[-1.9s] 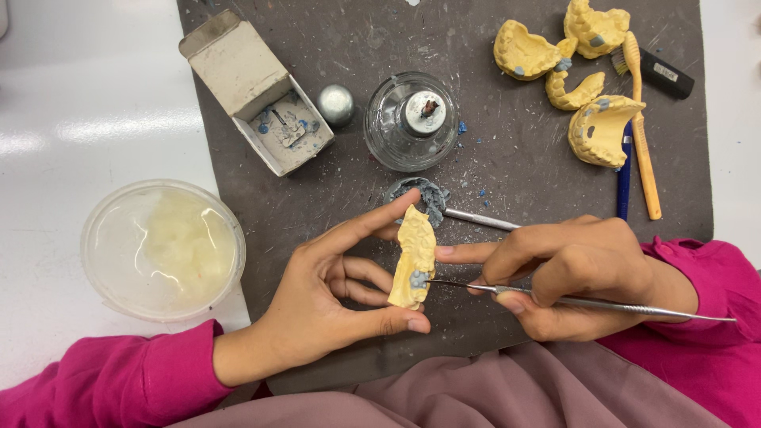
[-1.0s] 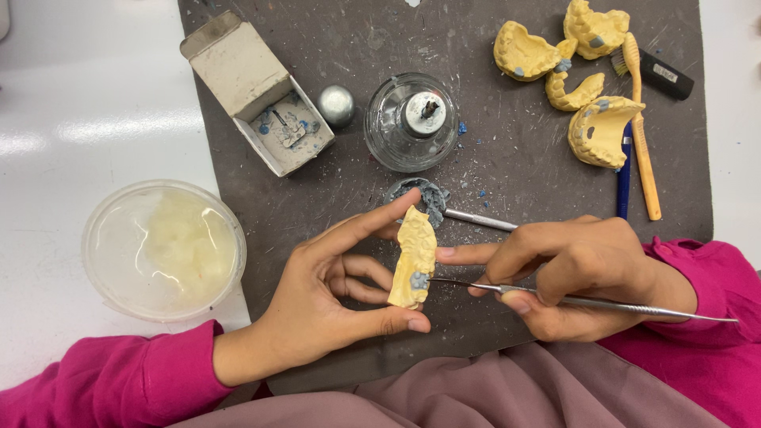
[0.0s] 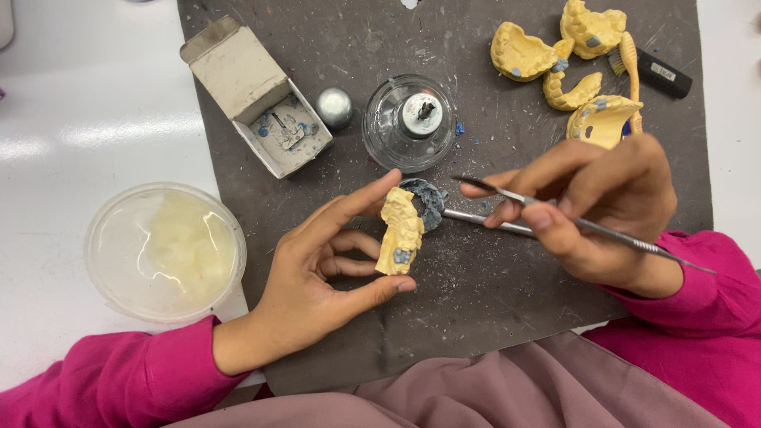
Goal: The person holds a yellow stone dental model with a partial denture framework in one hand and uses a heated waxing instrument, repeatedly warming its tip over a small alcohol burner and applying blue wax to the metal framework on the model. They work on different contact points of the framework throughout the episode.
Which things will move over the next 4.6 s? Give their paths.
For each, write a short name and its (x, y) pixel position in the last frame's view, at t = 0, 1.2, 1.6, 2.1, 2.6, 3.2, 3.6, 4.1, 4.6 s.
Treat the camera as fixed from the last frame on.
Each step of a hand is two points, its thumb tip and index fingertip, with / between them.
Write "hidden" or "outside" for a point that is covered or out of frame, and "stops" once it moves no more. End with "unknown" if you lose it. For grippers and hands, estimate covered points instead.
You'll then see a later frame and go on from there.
yellow half-arch dental model with blue wax: (400, 232) (373, 199) (375, 202) (380, 210) (380, 206) (381, 203) (376, 200) (379, 201) (392, 210)
metal waxing instrument: (583, 224) (537, 156) (556, 191) (546, 161) (531, 167) (515, 149) (512, 144) (516, 143) (559, 110)
ring-shaped lump of blue wax: (417, 204) (417, 204) (417, 204) (417, 204) (410, 225) (390, 223) stops
left hand: (405, 286)/(392, 176) (383, 249)/(359, 143) (387, 252)/(359, 143) (392, 262)/(364, 149) (389, 254)/(363, 146) (390, 250)/(364, 144) (386, 243)/(361, 142) (389, 246)/(363, 142) (403, 268)/(378, 151)
right hand: (542, 204)/(575, 187) (512, 146)/(541, 125) (506, 181)/(533, 164) (482, 170)/(508, 164) (475, 187)/(496, 173) (481, 172)/(493, 157) (477, 170)/(484, 156) (489, 162)/(498, 147) (535, 103)/(546, 99)

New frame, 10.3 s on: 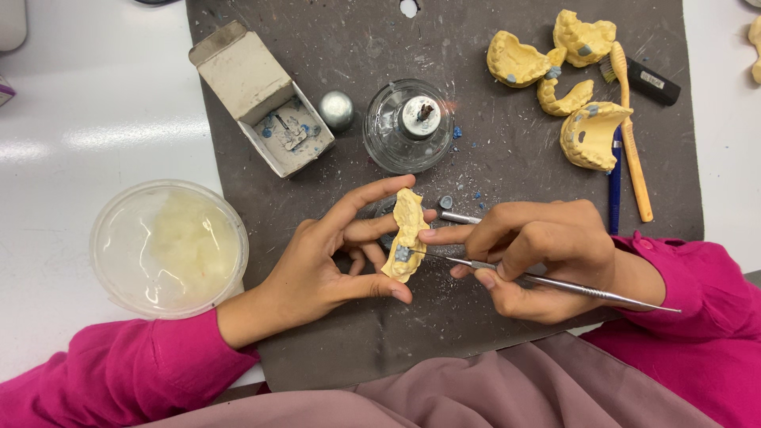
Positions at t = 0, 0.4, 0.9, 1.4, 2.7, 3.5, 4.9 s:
metal waxing instrument: (545, 281) (541, 279) (541, 279) (545, 282) (544, 281) (545, 281) (628, 120)
right hand: (479, 270)/(508, 266) (478, 268)/(503, 270) (479, 266)/(504, 267) (480, 272)/(509, 269) (479, 271)/(508, 272) (479, 271)/(512, 270) (561, 107)/(616, 111)

